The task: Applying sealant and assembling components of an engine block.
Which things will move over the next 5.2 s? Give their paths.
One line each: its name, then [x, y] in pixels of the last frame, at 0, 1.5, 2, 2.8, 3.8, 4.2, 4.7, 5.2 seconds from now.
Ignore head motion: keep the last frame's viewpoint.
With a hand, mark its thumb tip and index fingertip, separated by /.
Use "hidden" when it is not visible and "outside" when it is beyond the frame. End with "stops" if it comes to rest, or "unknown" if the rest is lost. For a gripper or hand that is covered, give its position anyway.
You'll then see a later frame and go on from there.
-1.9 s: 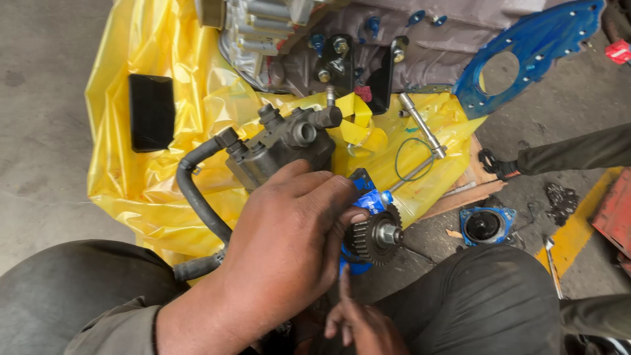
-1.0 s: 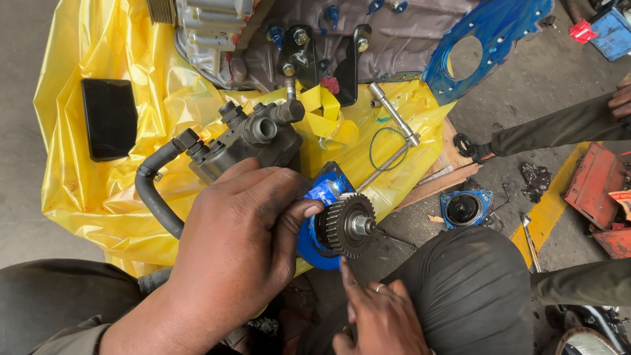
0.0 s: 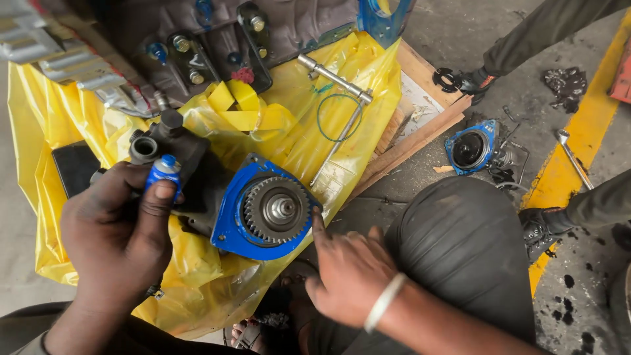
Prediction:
small blue sealant tube: [164, 176] [234, 151] [284, 208] [259, 175] [231, 174] [219, 165] [208, 161] [202, 146]
left hand: [169, 179]/[165, 185] [239, 163]/[235, 149] [252, 220]/[269, 203] [225, 189]/[227, 180] [213, 172]/[212, 172] [205, 163]/[201, 168] [197, 156]/[191, 162] [186, 140]/[175, 152]
right hand: [312, 285]/[322, 210] [328, 312]/[315, 282] [352, 285]/[330, 193] [348, 255]/[347, 199] [329, 278]/[315, 210] [331, 272]/[321, 209] [336, 282]/[320, 224] [346, 278]/[333, 213]

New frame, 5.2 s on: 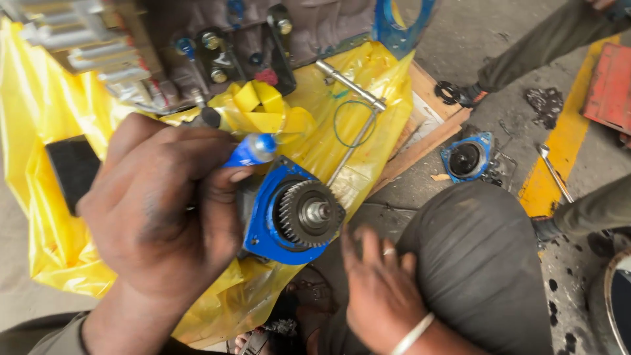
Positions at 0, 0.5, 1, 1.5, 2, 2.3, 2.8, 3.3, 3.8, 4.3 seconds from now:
small blue sealant tube: [249, 152] [246, 147] [249, 150] [247, 151] [250, 155] [250, 153] [242, 153] [235, 156] [265, 166] [308, 204]
left hand: [232, 145]/[223, 157] [239, 147]/[217, 157] [244, 142]/[222, 153] [238, 144]/[221, 156] [240, 149]/[223, 154] [245, 151]/[221, 156] [237, 154]/[212, 156] [229, 149]/[216, 153] [265, 171]/[258, 138] [268, 212]/[292, 196]
right hand: [357, 291]/[344, 224] [357, 284]/[340, 228] [358, 299]/[336, 240] [359, 277]/[339, 229] [354, 293]/[334, 242] [359, 273]/[347, 222] [361, 259]/[353, 213] [364, 245]/[349, 214] [354, 255]/[346, 230] [382, 277]/[349, 207]

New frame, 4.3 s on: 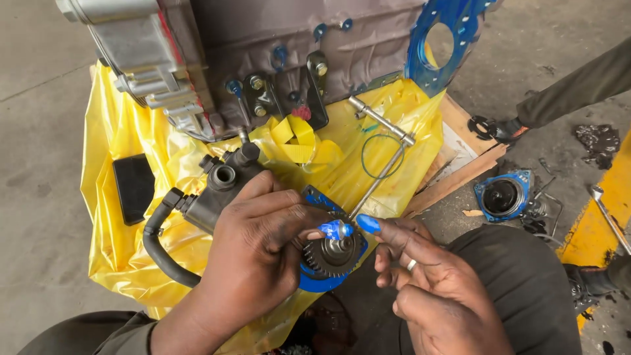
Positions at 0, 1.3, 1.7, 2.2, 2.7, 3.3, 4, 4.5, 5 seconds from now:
small blue sealant tube: [333, 231] [257, 149] [257, 147] [255, 148] [253, 150] [249, 151] [243, 156] [253, 157] [255, 158]
left hand: [298, 235]/[320, 223] [250, 157]/[245, 152] [251, 155]/[244, 148] [249, 155]/[243, 150] [245, 157]/[241, 150] [241, 159]/[231, 151] [234, 168]/[225, 155] [246, 166]/[236, 156] [248, 165]/[242, 159]
right hand: [402, 304]/[372, 233] [381, 195]/[323, 206] [378, 193]/[319, 198] [383, 187]/[324, 183] [397, 204]/[333, 190] [387, 197]/[328, 209] [386, 198]/[335, 217] [395, 207]/[346, 223] [394, 204]/[348, 222]

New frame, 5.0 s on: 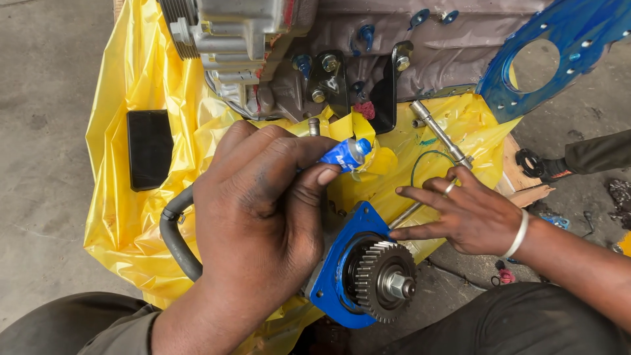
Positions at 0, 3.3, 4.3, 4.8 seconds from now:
small blue sealant tube: [344, 155] [209, 198] [333, 165] [344, 161]
left hand: [331, 162]/[328, 153] [212, 202]/[216, 180] [324, 163]/[326, 153] [339, 161]/[336, 154]
right hand: [440, 226]/[384, 234] [430, 296]/[388, 275] [451, 307]/[413, 256] [435, 332]/[416, 261]

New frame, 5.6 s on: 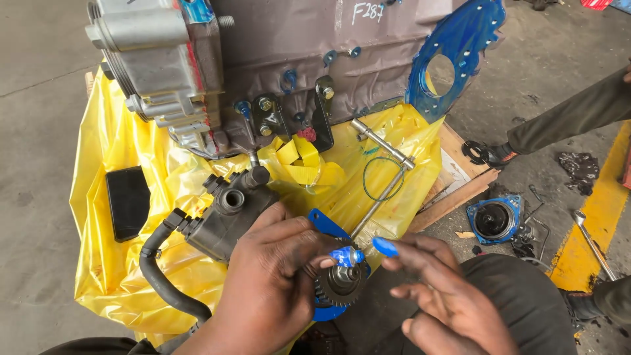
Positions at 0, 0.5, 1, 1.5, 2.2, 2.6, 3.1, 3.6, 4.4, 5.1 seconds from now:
small blue sealant tube: [344, 257] [333, 256] [282, 216] [252, 205] [239, 202] [238, 201] [236, 205] [261, 202] [287, 198] [281, 199]
left hand: [315, 264]/[339, 246] [308, 271]/[332, 247] [268, 219]/[271, 217] [244, 221]/[249, 217] [234, 219]/[234, 215] [233, 221]/[231, 215] [234, 226]/[232, 219] [254, 212]/[251, 213] [282, 194]/[276, 197] [278, 197]/[269, 198]
right hand: [417, 323]/[395, 251] [400, 344]/[371, 260] [392, 308]/[382, 260] [369, 321]/[348, 258] [360, 319]/[340, 260] [353, 307]/[338, 269] [369, 299]/[348, 260] [356, 305]/[346, 279] [352, 337]/[337, 296] [362, 336]/[354, 280]

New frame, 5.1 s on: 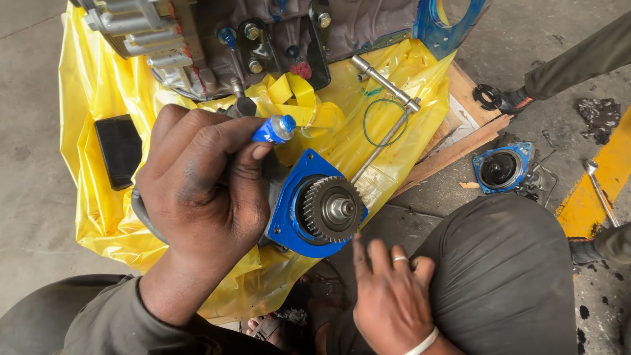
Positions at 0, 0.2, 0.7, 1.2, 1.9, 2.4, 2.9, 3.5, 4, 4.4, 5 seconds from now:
small blue sealant tube: [272, 131] [273, 138] [376, 234] [367, 229] [328, 195] [331, 193] [294, 153] [346, 198] [341, 207] [333, 205] [252, 176]
left hand: [269, 130]/[258, 128] [268, 136]/[260, 137] [332, 243]/[369, 223] [332, 271]/[358, 215] [292, 201]/[317, 180] [297, 199]/[320, 178] [293, 162]/[297, 140] [309, 213]/[338, 187] [302, 225]/[333, 194] [290, 225]/[317, 189] [257, 182]/[252, 172]
right hand: [366, 283]/[358, 229] [354, 298]/[346, 250] [423, 316]/[398, 245] [416, 327]/[386, 249] [358, 297]/[354, 225] [352, 314]/[339, 239] [366, 322]/[350, 267] [382, 285]/[383, 195] [379, 286]/[381, 205] [390, 239]/[399, 218] [406, 199]/[352, 163]

